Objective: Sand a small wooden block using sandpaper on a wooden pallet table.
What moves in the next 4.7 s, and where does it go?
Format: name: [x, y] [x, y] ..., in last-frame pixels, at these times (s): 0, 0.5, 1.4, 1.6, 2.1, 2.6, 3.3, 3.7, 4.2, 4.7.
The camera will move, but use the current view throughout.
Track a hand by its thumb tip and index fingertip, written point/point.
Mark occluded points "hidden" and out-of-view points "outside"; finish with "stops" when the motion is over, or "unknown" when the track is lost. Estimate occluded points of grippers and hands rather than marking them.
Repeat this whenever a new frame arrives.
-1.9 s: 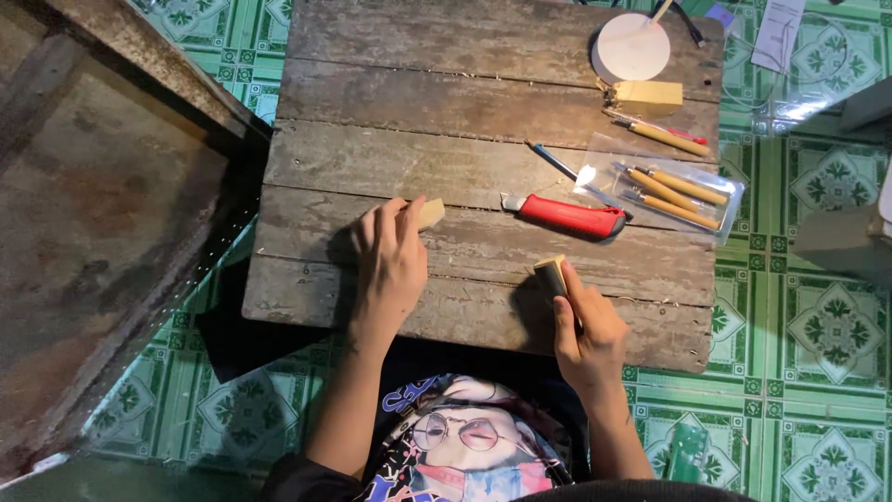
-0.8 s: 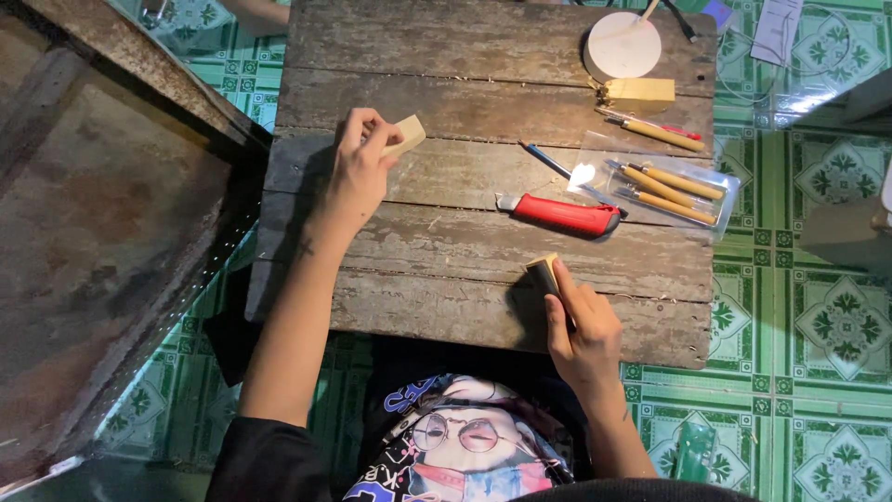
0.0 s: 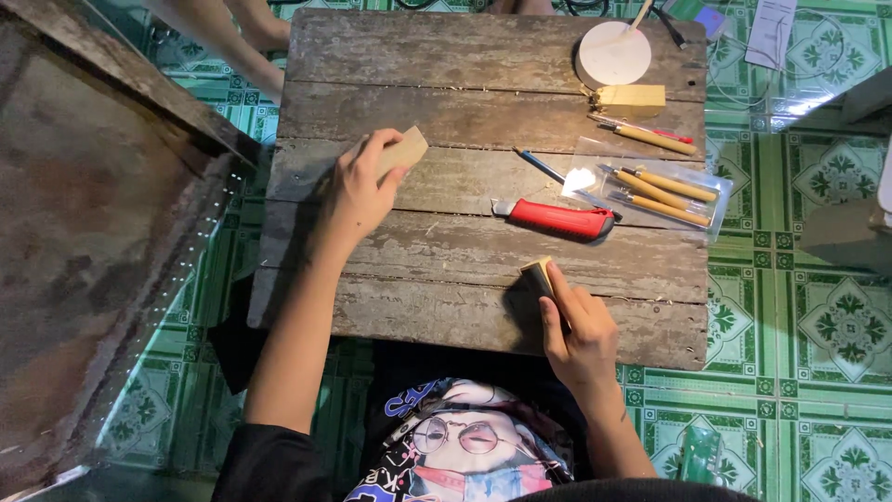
small pale wooden block with a tapered end: [394, 156] [449, 247] [455, 260] [460, 256] [460, 257] [460, 258] [454, 265] stops
sandpaper wrapped around a wooden block: [544, 282] [544, 280] [507, 252] [513, 247] [502, 262] [502, 270] [499, 276] [500, 273] [493, 247] [494, 245]
left hand: [402, 170]/[399, 141] [469, 278]/[452, 225] [467, 269]/[470, 237] [463, 269]/[471, 240] [470, 265]/[467, 234] [470, 267]/[467, 233] [457, 270]/[465, 237] stops
right hand: [543, 299]/[547, 264] [546, 294]/[550, 260] [504, 267]/[504, 233] [513, 261]/[513, 228] [494, 276]/[498, 240] [489, 281]/[497, 246] [487, 289]/[494, 252] [488, 287]/[495, 251] [482, 256]/[487, 220] [482, 258]/[487, 218]

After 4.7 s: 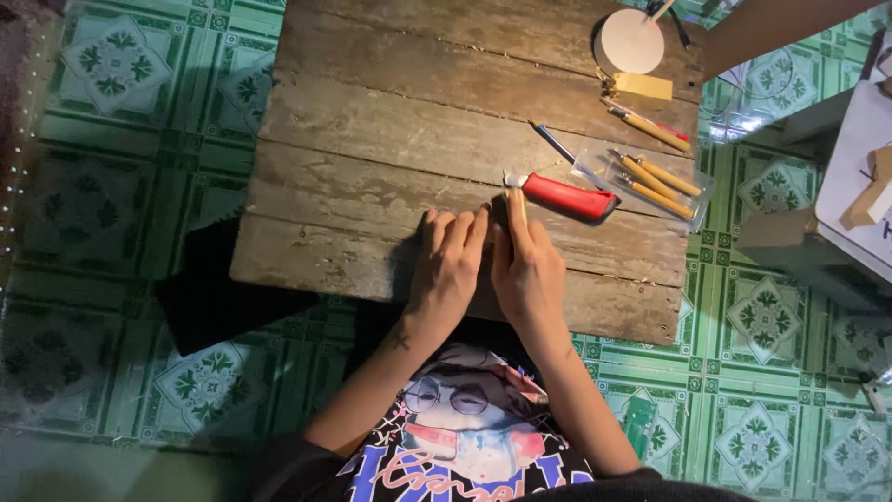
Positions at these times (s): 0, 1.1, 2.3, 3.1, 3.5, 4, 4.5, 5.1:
sandpaper wrapped around a wooden block: [511, 218] [507, 213] [525, 241] [518, 214] [515, 210] [519, 216] [514, 233] [514, 236]
right hand: [496, 229]/[510, 189] [496, 220]/[504, 184] [522, 254]/[529, 220] [511, 223]/[521, 189] [513, 217]/[522, 184] [514, 229]/[526, 192] [501, 244]/[513, 210] [502, 251]/[514, 214]

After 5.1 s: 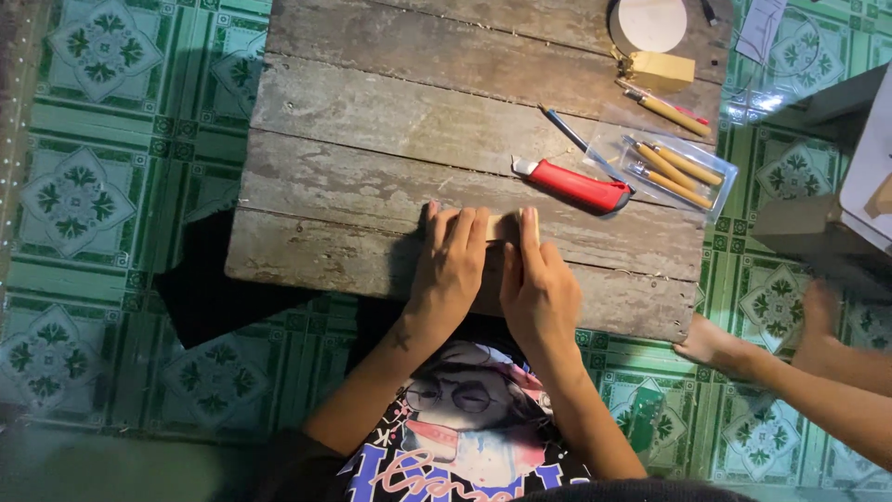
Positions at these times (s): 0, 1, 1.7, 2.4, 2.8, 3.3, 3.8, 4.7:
sandpaper wrapped around a wooden block: [524, 234] [523, 212] [534, 260] [525, 215] [529, 244] [526, 218] [532, 241] [535, 234]
right hand: [511, 250]/[524, 211] [513, 225]/[527, 184] [530, 275]/[540, 235] [515, 227]/[527, 189] [518, 259]/[533, 221] [517, 231]/[529, 193] [523, 252]/[534, 214] [530, 246]/[538, 209]

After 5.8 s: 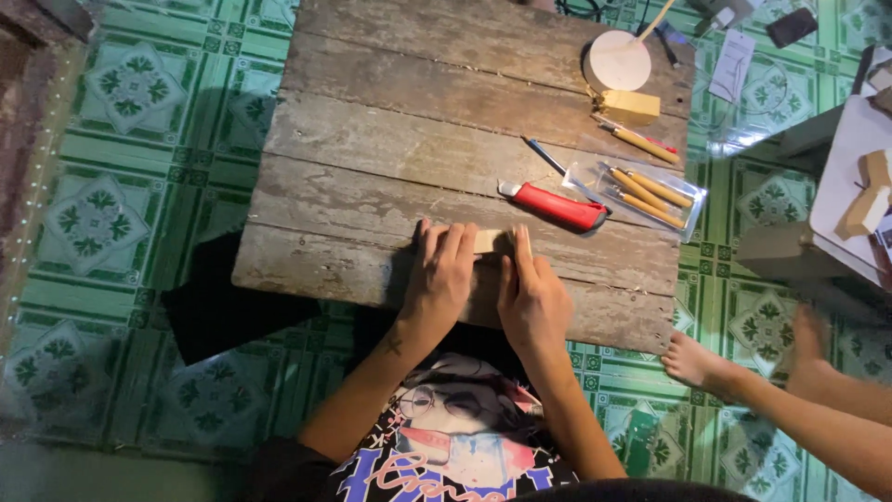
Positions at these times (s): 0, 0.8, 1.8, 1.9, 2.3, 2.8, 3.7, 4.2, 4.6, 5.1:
sandpaper wrapped around a wooden block: [516, 251] [517, 252] [507, 249] [507, 257] [506, 253] [500, 227] [506, 242] [506, 257] [508, 251] [506, 235]
right hand: [506, 261]/[518, 229] [509, 263]/[518, 229] [495, 261]/[504, 226] [495, 268]/[505, 235] [499, 264]/[507, 230] [495, 233]/[502, 199] [498, 254]/[506, 218] [497, 267]/[506, 233] [501, 260]/[509, 226] [501, 245]/[509, 210]

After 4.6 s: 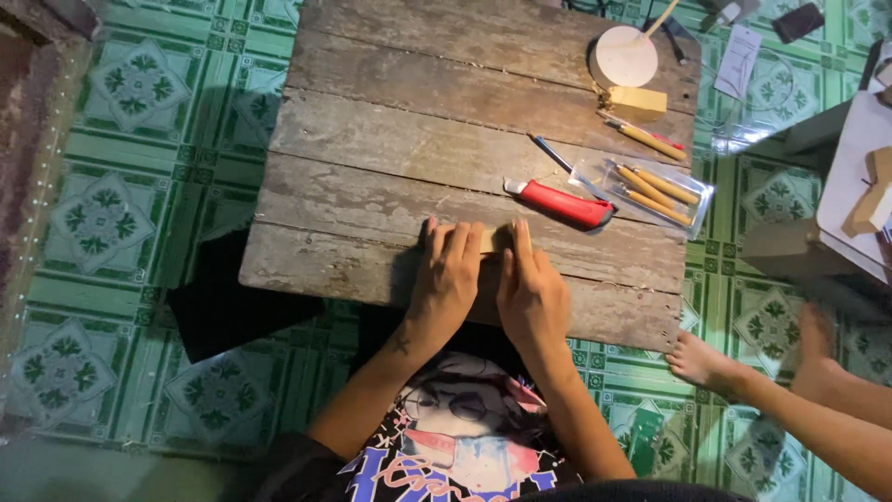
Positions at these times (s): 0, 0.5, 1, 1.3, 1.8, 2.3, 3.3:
small pale wooden block with a tapered end: [472, 241] [474, 241] [476, 242] [445, 205] [405, 145] [394, 135] [383, 147]
sandpaper wrapped around a wooden block: [516, 245] [514, 229] [563, 259] [567, 251] [562, 254] [560, 256] [552, 245]
left hand: [480, 254]/[481, 229] [483, 252]/[482, 227] [485, 259]/[482, 228] [444, 223]/[443, 197] [407, 156]/[403, 136] [401, 148]/[394, 138] [573, 372]/[555, 354]
right hand: [508, 255]/[517, 220] [509, 240]/[517, 204] [567, 274]/[576, 237] [566, 260]/[580, 227] [559, 265]/[569, 234] [554, 271]/[574, 237] [550, 348]/[562, 335]

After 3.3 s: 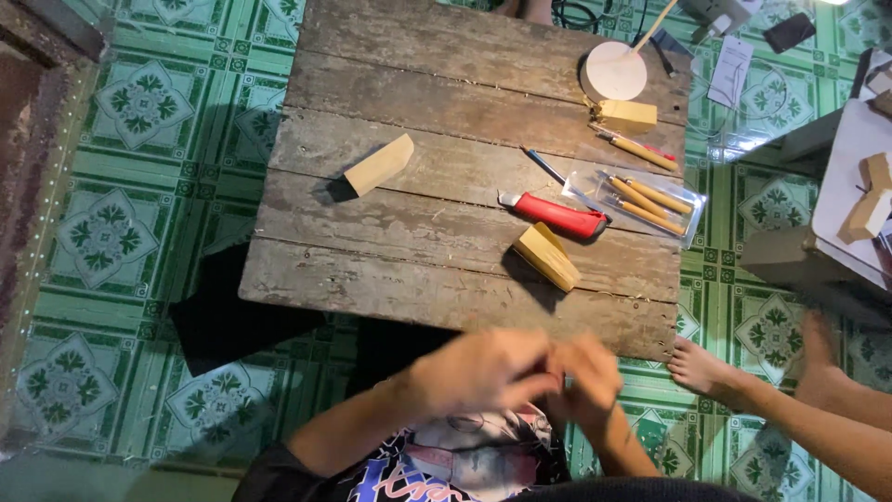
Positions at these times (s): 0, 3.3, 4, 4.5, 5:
left hand: [564, 383]/[546, 365] [561, 387]/[526, 380] [536, 369]/[542, 372] [542, 363]/[525, 375] [549, 375]/[555, 366]
right hand: [543, 359]/[555, 345] [657, 495]/[650, 451] [708, 387]/[691, 349] [699, 331]/[700, 319] [643, 369]/[635, 357]

